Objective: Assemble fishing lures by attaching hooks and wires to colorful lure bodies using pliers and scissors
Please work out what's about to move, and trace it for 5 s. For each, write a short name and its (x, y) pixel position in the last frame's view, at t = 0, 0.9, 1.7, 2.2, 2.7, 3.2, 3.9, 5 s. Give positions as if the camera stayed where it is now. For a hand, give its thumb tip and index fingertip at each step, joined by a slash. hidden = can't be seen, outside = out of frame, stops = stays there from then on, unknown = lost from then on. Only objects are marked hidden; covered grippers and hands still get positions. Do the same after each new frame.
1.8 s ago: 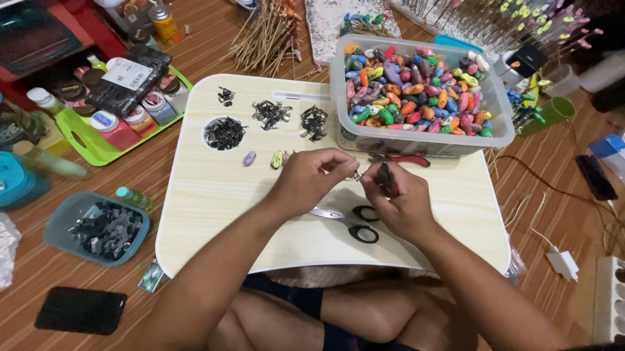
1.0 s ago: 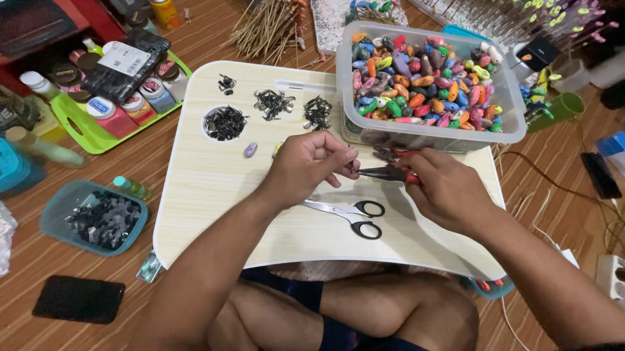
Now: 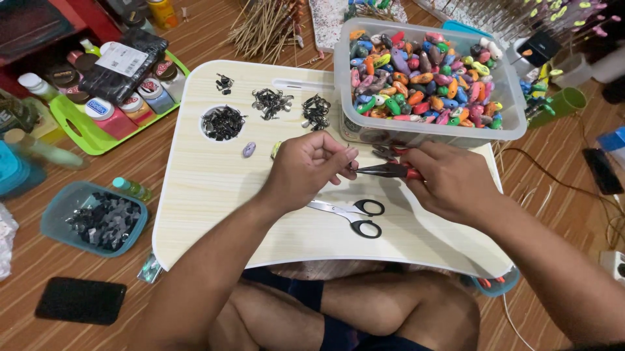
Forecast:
red-handled needle-nose pliers: (397, 171) (402, 165) (410, 130) (407, 180) (405, 182) (404, 186) (396, 183) (367, 176)
black fishing hook with wire: (351, 168) (350, 155) (373, 160) (363, 162) (367, 166) (366, 171) (355, 159) (349, 153)
left hand: (352, 155)/(347, 159) (345, 141)/(345, 145) (363, 172)/(359, 168) (361, 173)/(369, 153) (365, 172)/(378, 158) (363, 179)/(377, 166) (349, 168)/(364, 154) (348, 141)/(342, 118)
right hand: (406, 173)/(413, 170) (401, 174)/(402, 162) (380, 148)/(379, 152) (412, 192)/(399, 173) (410, 193)/(400, 190) (403, 198)/(406, 197) (405, 199)/(389, 184) (345, 183)/(354, 156)

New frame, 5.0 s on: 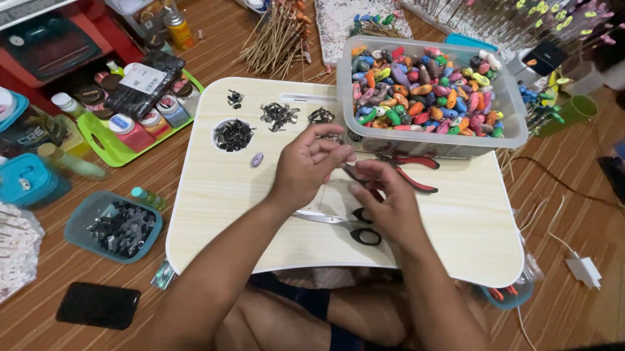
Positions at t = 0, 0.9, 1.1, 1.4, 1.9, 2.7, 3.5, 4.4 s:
black fishing hook with wire: (350, 162) (427, 168) (425, 196) (408, 171) (373, 172) hidden hidden hidden
red lure body: hidden hidden hidden (332, 156) (348, 154) (361, 171) stops
left hand: (348, 151)/(342, 129) (336, 164)/(326, 149) (328, 168)/(325, 159) (344, 167)/(349, 157) (337, 147)/(351, 134) (350, 166)/(365, 154) stops
right hand: (347, 191)/(356, 165) (435, 169)/(437, 169) (433, 170)/(435, 165) (415, 170)/(410, 165) (375, 180)/(375, 169) (364, 186)/(369, 180) stops

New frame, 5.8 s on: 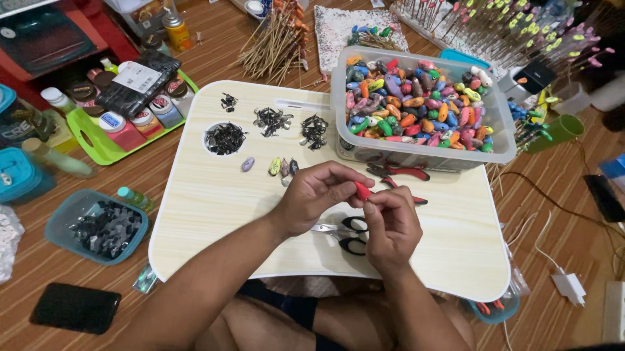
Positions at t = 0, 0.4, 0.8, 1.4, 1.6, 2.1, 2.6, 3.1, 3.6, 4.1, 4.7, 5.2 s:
red lure body: (362, 191) (362, 198) (365, 197) (344, 179) (346, 182) (350, 173) (345, 167) (358, 183) (359, 185) (363, 192) (363, 196) (361, 206)
left hand: (351, 184)/(363, 177) (354, 195)/(361, 188) (356, 195)/(361, 192) (358, 186)/(345, 170) (360, 190)/(343, 174) (354, 182)/(347, 168) (335, 162)/(344, 146) (349, 178)/(363, 168) (350, 181)/(364, 170) (354, 192)/(367, 179) (355, 194)/(366, 184) (353, 203)/(357, 196)
right hand: (367, 203)/(367, 197) (363, 203)/(364, 201) (360, 202)/(359, 200) (343, 200)/(349, 194) (340, 199)/(346, 197) (358, 194)/(358, 189) (360, 197)/(361, 190) (363, 200)/(365, 193) (366, 201)/(366, 195) (364, 201)/(366, 199) (364, 205)/(365, 204) (359, 210)/(361, 209)

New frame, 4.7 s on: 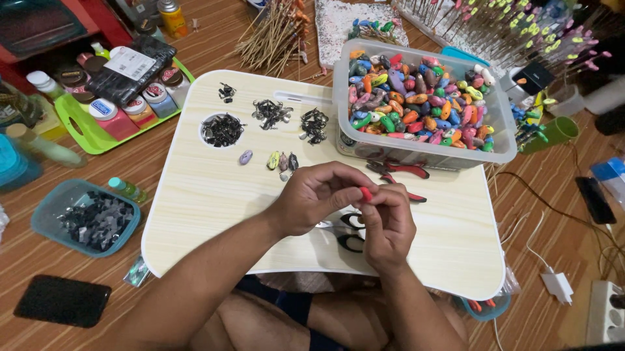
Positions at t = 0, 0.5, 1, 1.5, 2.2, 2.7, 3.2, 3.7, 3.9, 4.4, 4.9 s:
red lure body: (366, 194) (364, 203) (362, 188) (349, 175) (368, 194) (372, 199) (366, 191) (365, 182) stops
left hand: (359, 192)/(370, 182) (356, 201)/(360, 194) (355, 185)/(359, 179) (363, 182)/(346, 167) (366, 197)/(378, 184) (369, 208)/(381, 187) (370, 201)/(374, 180) (367, 194)/(368, 171) (370, 199)/(367, 170) (370, 199)/(367, 171) (371, 202)/(365, 166)
right hand: (366, 203)/(367, 201) (361, 208)/(363, 207) (358, 197)/(360, 194) (343, 196)/(348, 192) (356, 191)/(356, 187) (357, 191)/(357, 189) (355, 196)/(352, 192) (359, 201)/(359, 196) (359, 199)/(358, 197) stops

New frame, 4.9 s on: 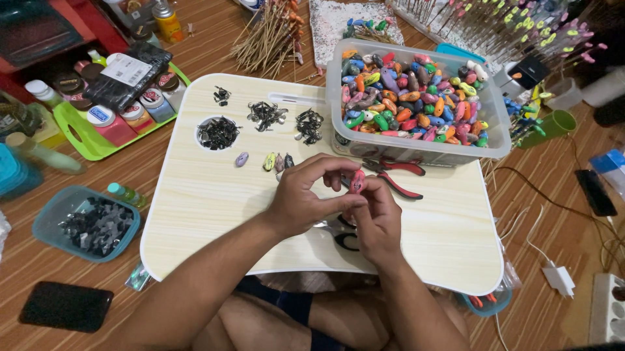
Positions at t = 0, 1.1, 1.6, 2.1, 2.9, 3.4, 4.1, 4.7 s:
black fishing hook with wire: hidden (351, 191) (350, 193) hidden hidden hidden hidden (359, 211)
red lure body: (357, 181) (345, 173) (341, 173) (355, 184) (356, 186) (360, 191) (364, 199) (341, 176)
left hand: (364, 200)/(357, 165) (338, 170)/(351, 157) (333, 169)/(348, 157) (344, 181)/(360, 173) (347, 180)/(362, 174) (350, 183)/(364, 177) (357, 199)/(364, 190) (352, 184)/(336, 169)
right hand: (356, 194)/(352, 191) (355, 196)/(355, 188) (357, 198)/(356, 192) (360, 201)/(360, 194) (362, 200)/(361, 196) (360, 200)/(360, 198) (359, 201)/(358, 199) (340, 195)/(345, 191)

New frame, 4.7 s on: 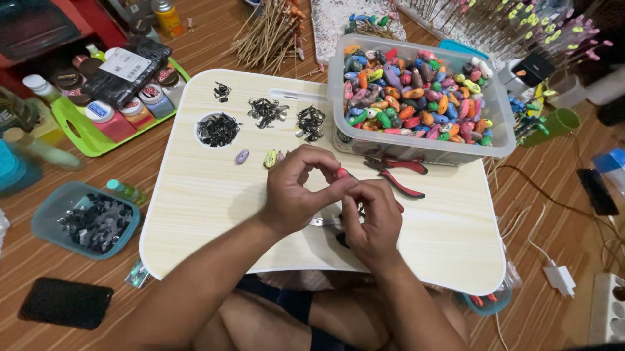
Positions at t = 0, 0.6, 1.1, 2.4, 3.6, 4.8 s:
black fishing hook with wire: (361, 210) hidden hidden (312, 175) (314, 178) (345, 160)
red lure body: (343, 174) (350, 177) (340, 167) (323, 168) (331, 181) (363, 157)
left hand: (354, 182)/(338, 167) (358, 183)/(347, 172) (345, 170)/(339, 159) (332, 164)/(332, 165) (338, 184)/(338, 181) (340, 172)/(336, 157)
right hand: (342, 193)/(347, 189) (352, 188)/(350, 183) (348, 155)/(345, 147) (350, 166)/(343, 153) (367, 178)/(359, 185) (369, 162)/(366, 152)

